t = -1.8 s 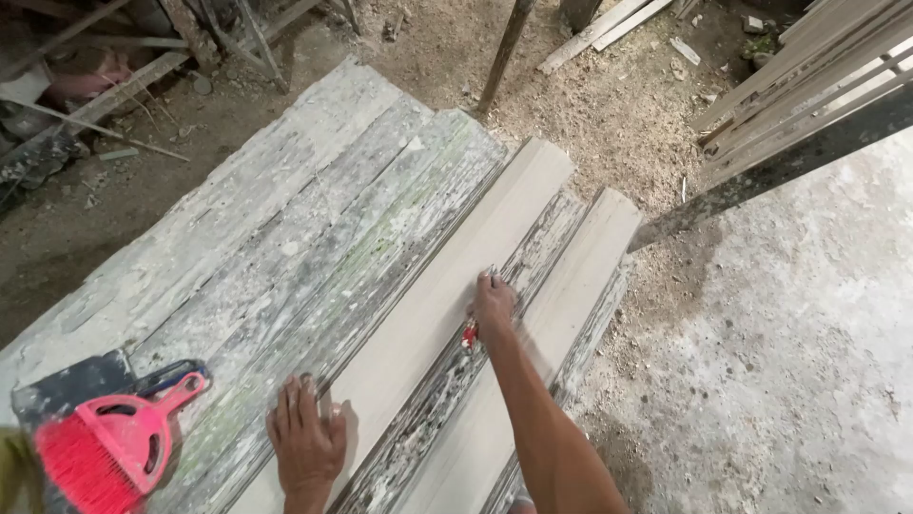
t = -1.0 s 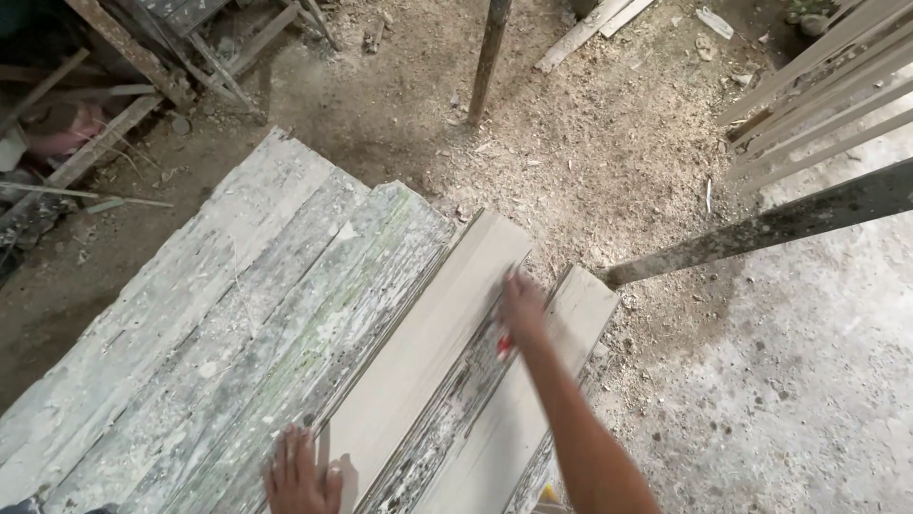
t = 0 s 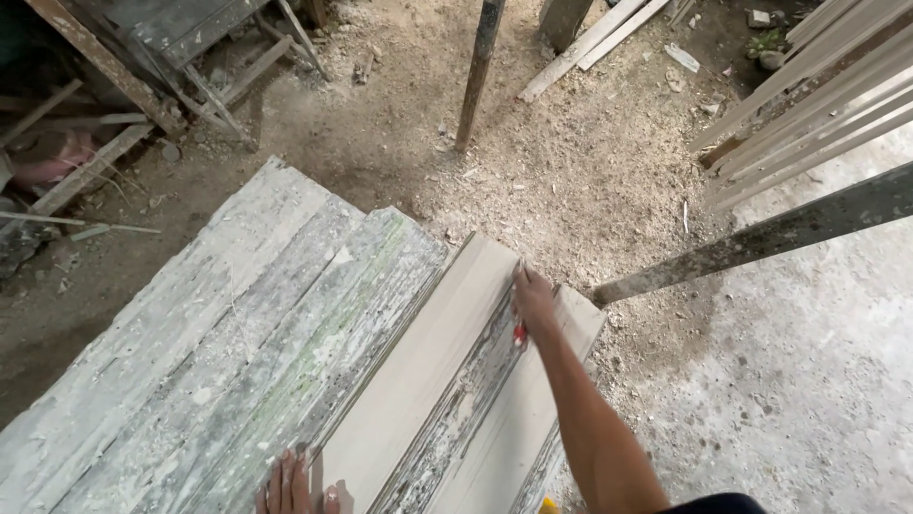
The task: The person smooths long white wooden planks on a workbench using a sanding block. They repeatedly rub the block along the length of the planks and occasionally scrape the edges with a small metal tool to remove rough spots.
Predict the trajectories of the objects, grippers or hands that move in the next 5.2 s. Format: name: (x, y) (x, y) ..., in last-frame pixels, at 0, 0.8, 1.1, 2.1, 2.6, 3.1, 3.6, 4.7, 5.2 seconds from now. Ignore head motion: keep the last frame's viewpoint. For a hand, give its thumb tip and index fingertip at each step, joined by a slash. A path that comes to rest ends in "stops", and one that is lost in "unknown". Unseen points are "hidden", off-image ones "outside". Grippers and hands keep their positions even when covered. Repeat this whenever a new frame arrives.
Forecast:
metal scraper with red-tipped handle: (521, 317) (501, 399) (515, 406) (497, 403) (449, 459) (572, 335) (540, 351) (566, 306) (558, 307)
left hand: (327, 488)/(301, 460) (323, 498)/(294, 468) (316, 498)/(284, 469) (313, 502)/(276, 481) (308, 502)/(270, 480) (308, 497)/(272, 476) stops
right hand: (517, 272)/(508, 283) (508, 351)/(494, 356) (467, 414)/(463, 404) (459, 431)/(444, 427) (420, 495)/(404, 486) (522, 350)/(514, 340) (504, 342)/(502, 336) (543, 290)/(549, 303) (526, 299)/(549, 309)

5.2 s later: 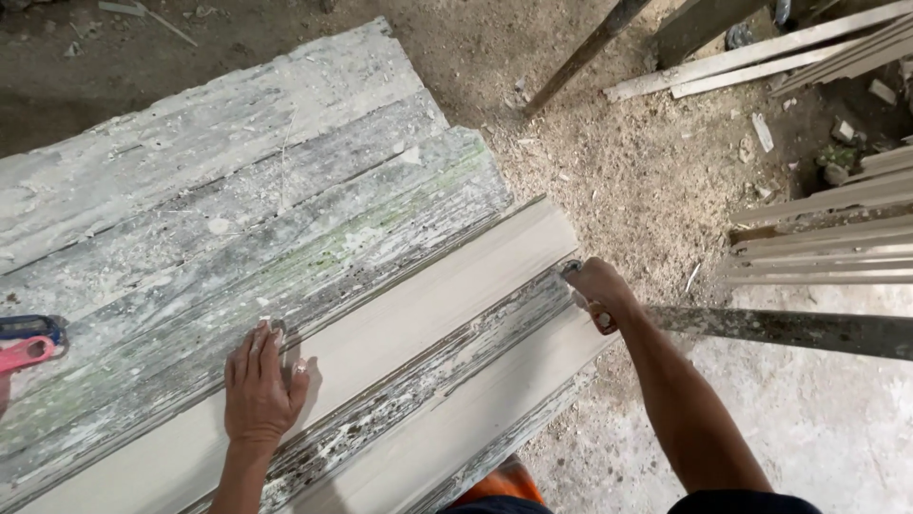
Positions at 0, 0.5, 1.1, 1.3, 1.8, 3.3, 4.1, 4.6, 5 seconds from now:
metal scraper with red-tipped handle: (589, 297) (517, 357) (461, 390) (589, 323) (472, 350) outside outside outside outside
left hand: (299, 363)/(274, 331) (299, 367)/(271, 334) (284, 489)/(254, 471) (316, 488)/(287, 461) outside outside outside unknown
right hand: (562, 277)/(578, 296) (512, 352)/(505, 336) (403, 401)/(394, 387) (543, 318)/(529, 300) (457, 365)/(456, 345) outside outside outside outside

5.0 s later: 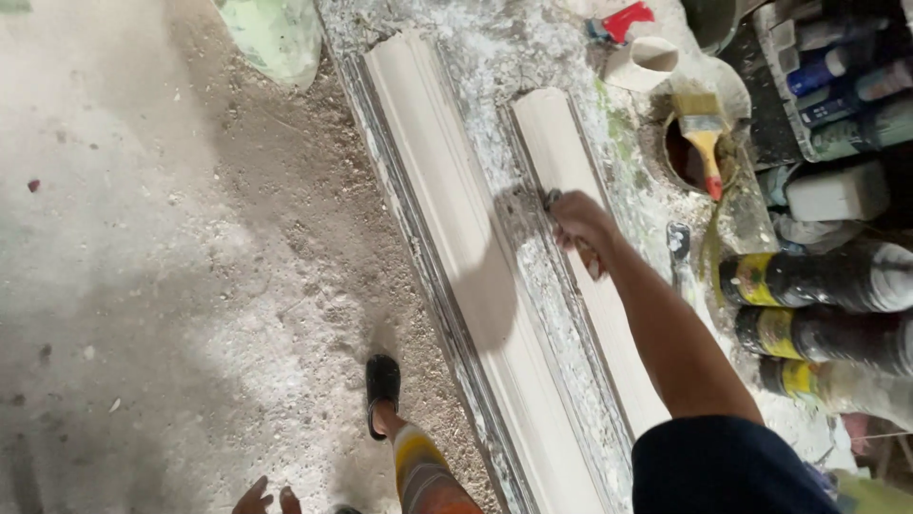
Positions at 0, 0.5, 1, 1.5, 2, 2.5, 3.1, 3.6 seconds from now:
metal scraper with red-tipped handle: (572, 233) outside outside outside outside outside outside outside
right hand: (553, 205)/(551, 222) (667, 513)/outside outside outside outside outside outside outside

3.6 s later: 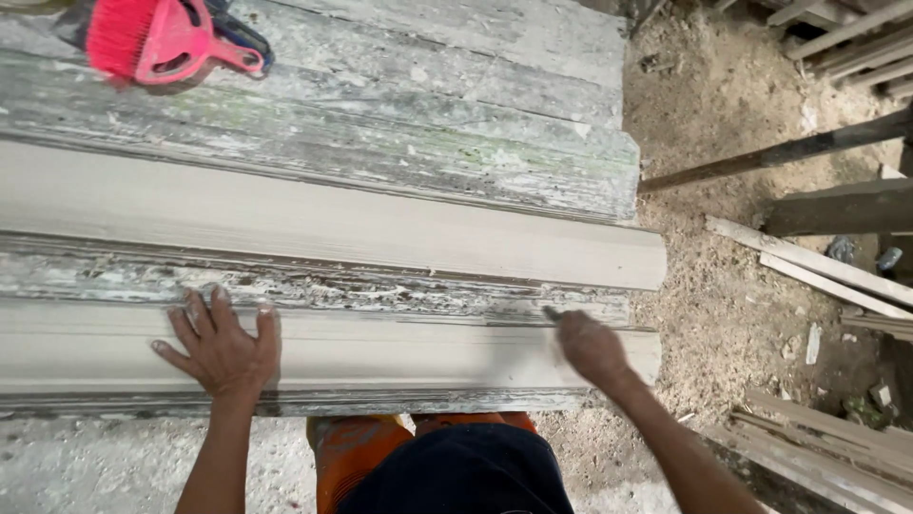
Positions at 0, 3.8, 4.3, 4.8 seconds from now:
metal scraper with red-tipped handle: (571, 331) hidden hidden (485, 341)

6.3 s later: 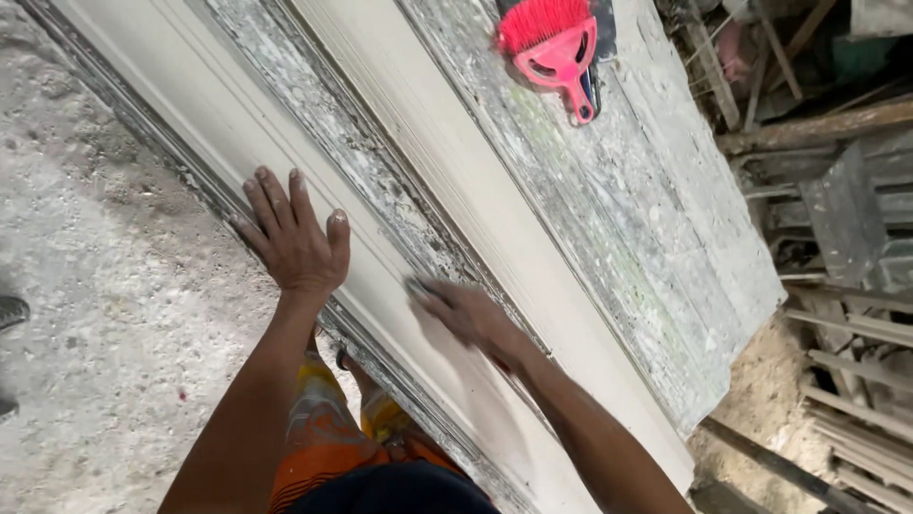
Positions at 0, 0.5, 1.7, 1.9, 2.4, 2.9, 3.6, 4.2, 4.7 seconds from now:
metal scraper with red-tipped handle: (435, 303) (394, 266) (377, 252) (194, 41) (327, 196) outside outside outside outside
left hand: (335, 209)/(289, 170) (316, 207)/(271, 171) (179, 83)/(136, 51) (185, 87)/(139, 56) (180, 86)/(135, 52) outside outside outside outside
right hand: (426, 306)/(418, 292) (361, 238)/(368, 226) (353, 236)/(362, 223) outside/(177, 19) (299, 176)/(310, 160) outside outside outside outside

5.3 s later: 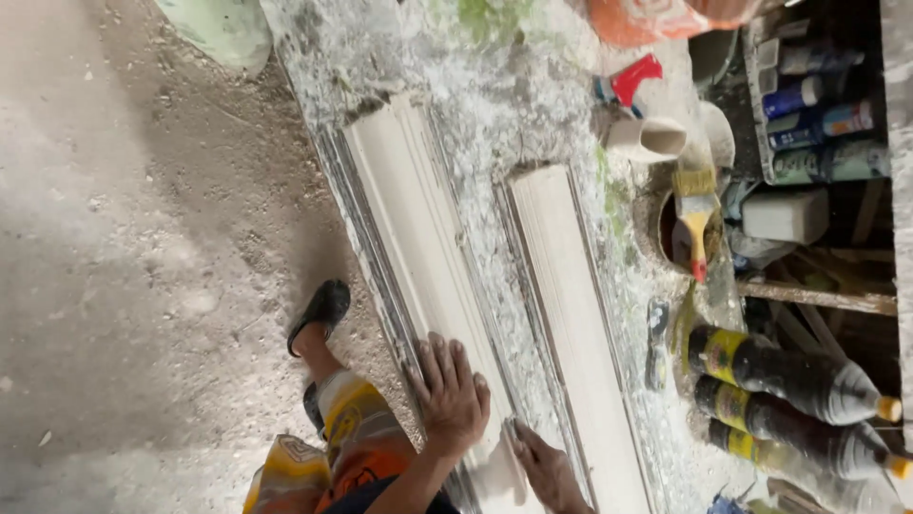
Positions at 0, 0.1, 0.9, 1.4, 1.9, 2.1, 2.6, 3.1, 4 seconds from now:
metal scraper with red-tipped handle: (522, 445) (511, 385) (488, 321) (455, 210) (489, 312) (452, 214) (502, 343) (363, 95) outside
left hand: (478, 372)/(453, 336) (480, 374)/(454, 337) (391, 73)/(367, 38) (388, 71)/(376, 42) (397, 70)/(394, 63) (401, 69)/(398, 69) (433, 146)/(438, 136) outside outside/(291, 4)
right hand: (513, 424)/(511, 401) (498, 368)/(489, 352) (469, 288)/(466, 284) (437, 186)/(435, 186) (488, 295)/(485, 297) (449, 202)/(445, 204) (505, 330)/(496, 350) (365, 54)/(379, 53) outside

